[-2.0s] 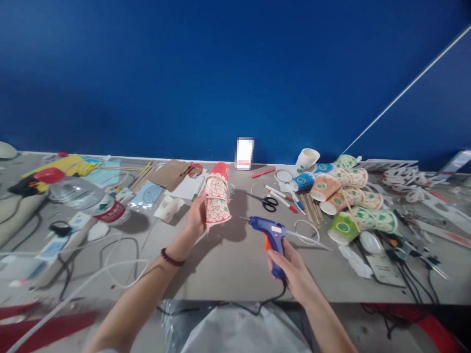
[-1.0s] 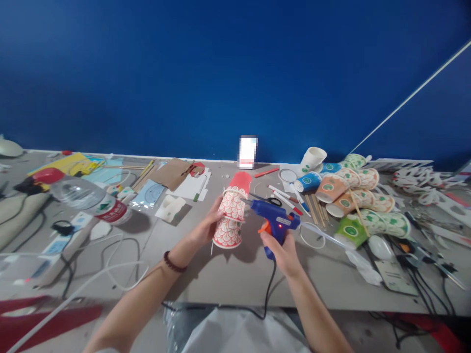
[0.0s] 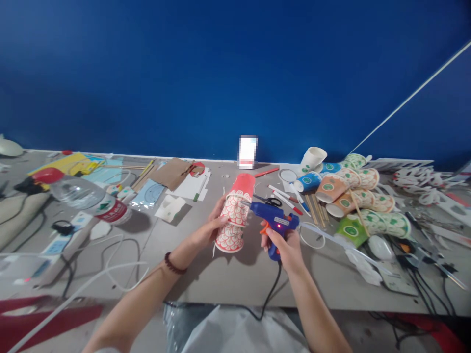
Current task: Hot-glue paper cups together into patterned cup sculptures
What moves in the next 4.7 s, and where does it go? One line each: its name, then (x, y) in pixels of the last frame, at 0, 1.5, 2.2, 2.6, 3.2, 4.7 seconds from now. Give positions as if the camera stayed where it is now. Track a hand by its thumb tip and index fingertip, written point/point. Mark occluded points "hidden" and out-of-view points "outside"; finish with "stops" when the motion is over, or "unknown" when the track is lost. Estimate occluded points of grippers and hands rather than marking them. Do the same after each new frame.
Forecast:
blue hot glue gun: (276, 221) (276, 224) (276, 224) (276, 224) (276, 226) (273, 236)
right hand: (265, 227)/(260, 226) (265, 229)/(262, 233) (264, 231)/(264, 239) (264, 231)/(266, 241) (262, 234)/(265, 241) (261, 242)/(261, 243)

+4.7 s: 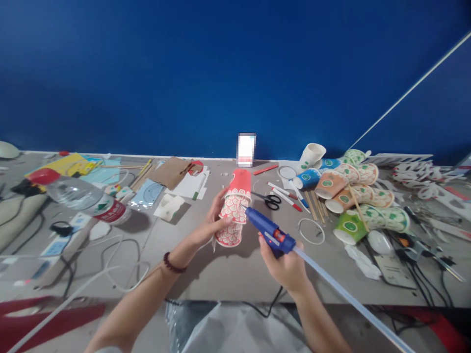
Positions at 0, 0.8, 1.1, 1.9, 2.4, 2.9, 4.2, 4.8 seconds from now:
red patterned paper cup sculpture: (234, 208) (235, 207) (234, 206) (233, 204) (235, 207) (225, 198) (201, 184) (207, 187)
blue hot glue gun: (272, 233) (260, 236) (259, 236) (269, 237) (269, 234) (276, 232) (247, 254) (247, 253)
left hand: (231, 218)/(228, 187) (232, 215)/(227, 188) (232, 213)/(226, 187) (230, 210)/(225, 187) (231, 213)/(227, 188) (225, 202)/(215, 184) (194, 184)/(196, 181) (210, 189)/(204, 183)
right hand: (260, 239)/(260, 240) (250, 241)/(252, 240) (249, 241)/(250, 239) (254, 241)/(251, 241) (256, 238)/(252, 241) (268, 238)/(262, 245) (245, 260)/(256, 270) (245, 260)/(256, 268)

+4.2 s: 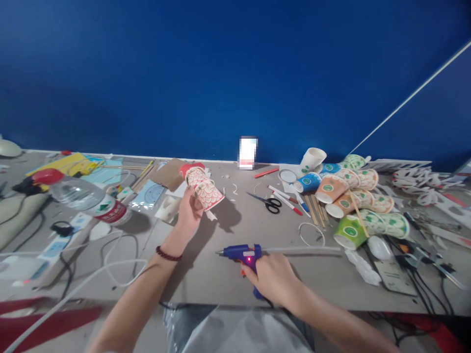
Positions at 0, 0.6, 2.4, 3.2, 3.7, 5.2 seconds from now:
red patterned paper cup sculpture: (202, 186) (208, 189) (241, 184) (244, 183) stops
cut white paper cup with green print: (169, 208) (169, 208) hidden (200, 192) (221, 201) (227, 200)
left hand: (196, 186)/(198, 183) (211, 192)/(205, 186) (189, 194)/(176, 186) (208, 196)/(200, 181) (230, 211)/(221, 186) (224, 203)/(223, 192)
right hand: (244, 263)/(255, 274) (245, 263)/(255, 272) (258, 193)/(258, 178) (257, 188)/(258, 180) (259, 183)/(258, 176) (258, 194)/(256, 198)

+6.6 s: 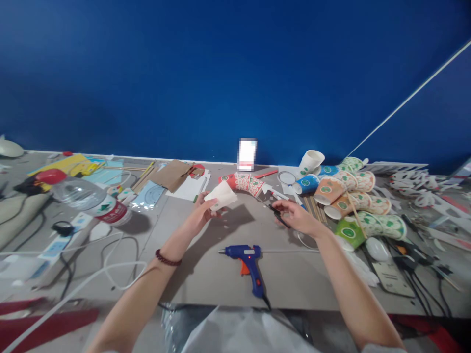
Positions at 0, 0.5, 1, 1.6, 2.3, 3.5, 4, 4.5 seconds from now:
cut white paper cup with green print: (222, 196) (227, 200) (229, 202) (229, 201) (229, 202) (230, 207) (232, 209) (227, 217)
black-handled scissors: (274, 212) (265, 218) (261, 219) (259, 219) (258, 218) (256, 224) (252, 224) (252, 221)
left hand: (219, 200)/(213, 192) (222, 200)/(218, 191) (224, 201)/(222, 191) (224, 201)/(223, 192) (224, 201)/(222, 193) (224, 206)/(227, 201) (228, 209)/(229, 212) (215, 198)/(218, 199)
right hand: (274, 217)/(271, 209) (265, 225)/(264, 223) (261, 227)/(260, 224) (258, 228)/(259, 224) (257, 227)/(259, 224) (255, 229)/(257, 229) stops

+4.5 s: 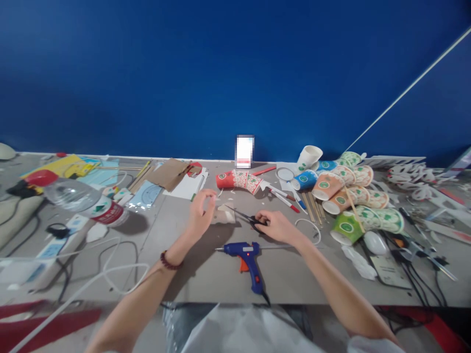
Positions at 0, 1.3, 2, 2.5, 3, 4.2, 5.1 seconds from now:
cut white paper cup with green print: (224, 215) (203, 187) (204, 192) stops
black-handled scissors: (250, 219) (268, 208) stops
white marker pen: (278, 191) (278, 191) (278, 191) (278, 192) (290, 200) (258, 205) (240, 204)
left hand: (212, 196)/(215, 198) (196, 192)/(197, 192) (229, 212)/(229, 213) (226, 210)/(225, 209) (235, 214)/(236, 210) (224, 219)/(224, 222) (221, 218)/(228, 219)
right hand: (255, 225)/(256, 225) (270, 214)/(276, 213) (281, 199)/(280, 200) (284, 194)/(281, 193) (277, 203)/(280, 202) (239, 202)/(244, 204) (229, 201)/(239, 206)

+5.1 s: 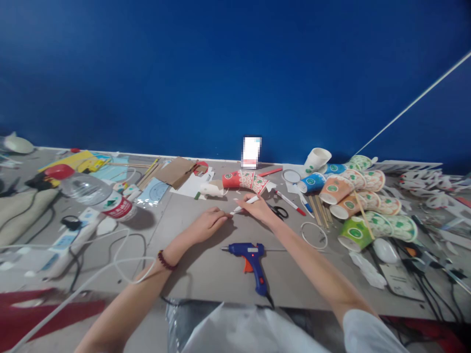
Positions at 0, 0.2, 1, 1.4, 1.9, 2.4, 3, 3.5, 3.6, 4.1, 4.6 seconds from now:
left hand: (226, 217)/(232, 218) (226, 217)/(233, 219) (227, 217)/(232, 218) (226, 215)/(232, 219) (227, 216)/(232, 219) (228, 218)/(232, 220) (227, 217)/(232, 219) (224, 212)/(221, 226) (224, 212)/(221, 225) (224, 213)/(231, 213) (225, 213)/(231, 215)

